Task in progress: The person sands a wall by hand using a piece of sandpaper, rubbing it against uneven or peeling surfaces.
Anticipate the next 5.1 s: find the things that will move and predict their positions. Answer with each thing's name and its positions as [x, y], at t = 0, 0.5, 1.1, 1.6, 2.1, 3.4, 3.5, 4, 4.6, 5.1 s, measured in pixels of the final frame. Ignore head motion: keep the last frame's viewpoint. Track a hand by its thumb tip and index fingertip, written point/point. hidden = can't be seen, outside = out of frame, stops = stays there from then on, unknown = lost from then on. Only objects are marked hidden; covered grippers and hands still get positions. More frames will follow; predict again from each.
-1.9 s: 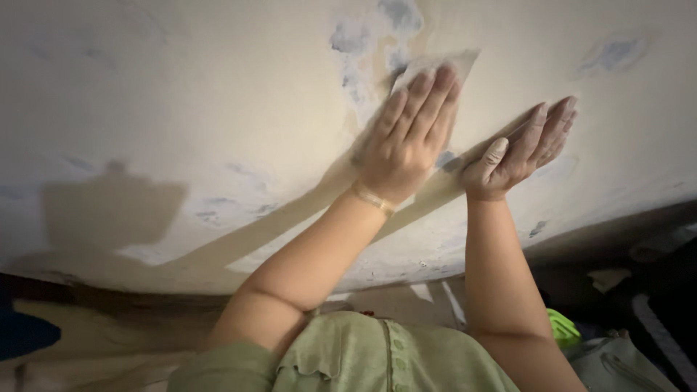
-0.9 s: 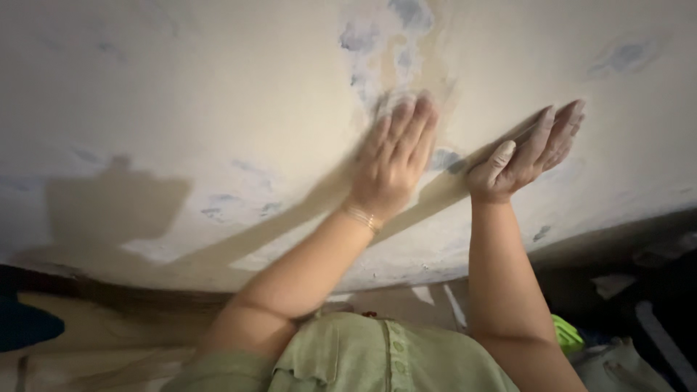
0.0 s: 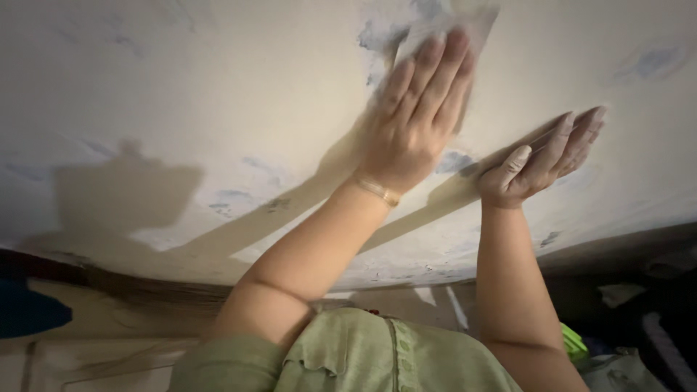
piece of sandpaper: [449, 48] [450, 60] [430, 132] [430, 147] [436, 153] [377, 112] [369, 146] [365, 153] [387, 178] [398, 188]
left hand: [437, 106]/[450, 70] [443, 114]/[458, 78] [438, 151]/[453, 122] [441, 166]/[451, 137] [445, 170]/[454, 144] [390, 145]/[395, 118] [391, 163]/[390, 139] [384, 167]/[385, 146] [388, 202]/[400, 182] [399, 208]/[410, 190]

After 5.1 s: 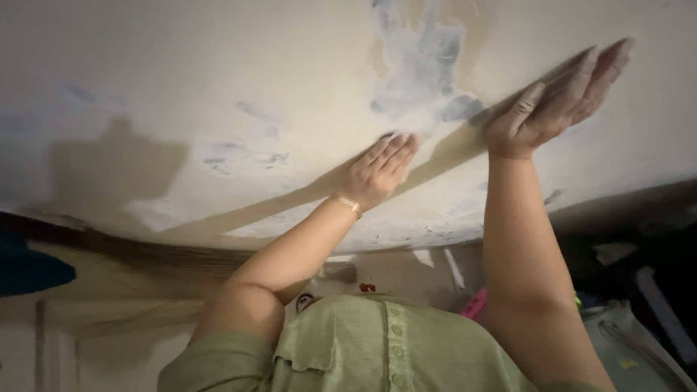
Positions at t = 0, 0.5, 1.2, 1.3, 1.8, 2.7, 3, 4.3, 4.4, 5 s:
piece of sandpaper: [403, 139] [406, 142] [404, 158] [396, 170] [402, 165] [404, 192] [407, 198] [448, 148] [472, 166] [486, 162]
left hand: [403, 160]/[416, 140] [411, 167]/[417, 143] [401, 171]/[413, 153] [398, 184]/[409, 164] [407, 181]/[419, 164] [393, 185]/[400, 184] [392, 186]/[402, 185] [397, 146]/[416, 122] [397, 146]/[416, 122] [388, 141]/[412, 119]
right hand: [544, 92]/[593, 51] [546, 96]/[595, 54] [543, 96]/[592, 54] [540, 96]/[588, 56] [544, 96]/[592, 57] [436, 200]/[450, 173] [423, 204]/[419, 188] [441, 174]/[450, 155] [463, 176]/[476, 163] [459, 166]/[473, 156]

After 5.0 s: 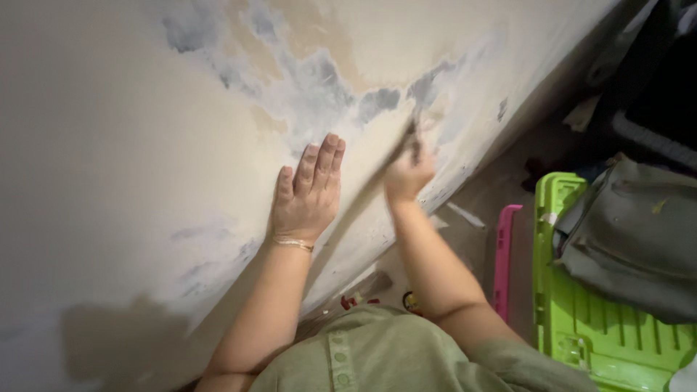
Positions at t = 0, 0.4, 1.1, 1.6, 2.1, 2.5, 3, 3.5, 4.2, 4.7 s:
piece of sandpaper: [426, 124] [424, 128] [393, 124] [394, 121] [401, 115] [407, 115] [402, 104] [422, 96] [449, 131] [448, 125]
right hand: [406, 142]/[411, 127] [414, 143]/[417, 128] [392, 150]/[395, 131] [393, 148]/[394, 131] [400, 140]/[401, 123] [401, 140]/[403, 122] [398, 134]/[402, 115] [411, 122]/[415, 106] [442, 127]/[444, 119] [437, 126]/[446, 111]

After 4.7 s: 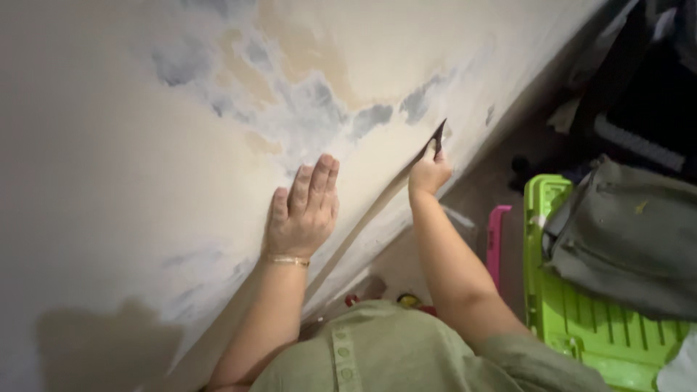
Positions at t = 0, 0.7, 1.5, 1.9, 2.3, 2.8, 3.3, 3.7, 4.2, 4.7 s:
piece of sandpaper: [440, 136] [414, 106] [400, 121] [422, 121] [433, 118] [437, 90] [442, 82] [456, 87] [455, 70] [465, 56]
left hand: [330, 189]/[331, 160] [329, 188]/[330, 158] [295, 216]/[267, 201] [294, 214]/[270, 199] [296, 216]/[274, 199] stops
right hand: [429, 137]/[438, 123] [401, 133]/[405, 117] [387, 141]/[391, 125] [402, 133]/[409, 115] [417, 126]/[417, 116] [414, 106]/[416, 91] [418, 102]/[421, 86] [434, 101]/[435, 92] [421, 89]/[425, 73] [438, 81]/[441, 65]

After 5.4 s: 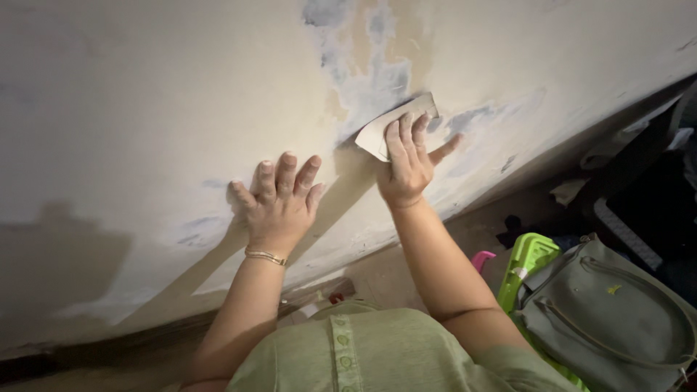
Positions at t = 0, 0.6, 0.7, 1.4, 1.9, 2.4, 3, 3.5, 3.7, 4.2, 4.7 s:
piece of sandpaper: [396, 126] [429, 123] [510, 93] [406, 127] [399, 130] [388, 134] [478, 111] [473, 114] [489, 110] [446, 118] [469, 139]
left hand: [320, 187]/[315, 164] [319, 188]/[314, 165] [319, 188]/[314, 164] [320, 186]/[315, 163] [319, 187]/[315, 164] [319, 186]/[316, 163] [321, 187]/[318, 164] [320, 187]/[318, 163] [322, 187]/[318, 163] [320, 187]/[318, 164] [330, 222]/[317, 224]
right hand: [408, 138]/[403, 127] [432, 126]/[433, 117] [469, 110]/[478, 98] [409, 140]/[415, 123] [405, 148]/[407, 134] [409, 144]/[410, 129] [455, 123]/[456, 112] [456, 125]/[459, 112] [459, 128]/[464, 112] [420, 143]/[423, 125] [463, 148]/[463, 149]

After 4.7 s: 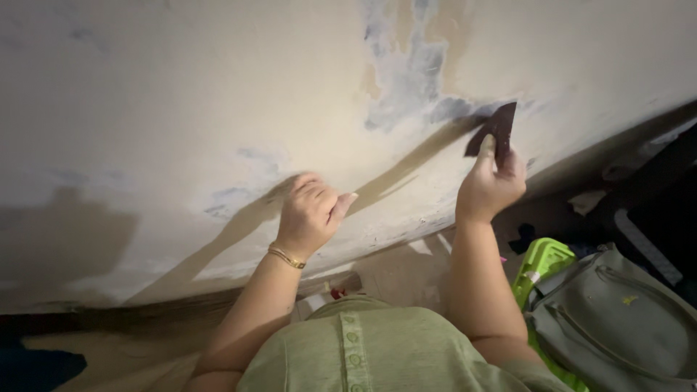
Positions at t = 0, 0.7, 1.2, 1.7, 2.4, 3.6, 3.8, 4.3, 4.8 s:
piece of sandpaper: [495, 131] [453, 169] [473, 139] outside [423, 116] [507, 16] [520, 59] [580, 13] [571, 11]
left hand: [353, 200]/[340, 202] [442, 213]/[425, 162] [392, 229]/[398, 207] [349, 197]/[339, 161] [351, 187]/[337, 146] stops
right hand: [489, 139]/[489, 140] [472, 171]/[463, 156] [462, 156]/[472, 135] [439, 59]/[451, 18] [426, 118]/[423, 92] [489, 59]/[485, 25] [509, 73]/[517, 37] [568, 36]/outside [571, 25]/outside

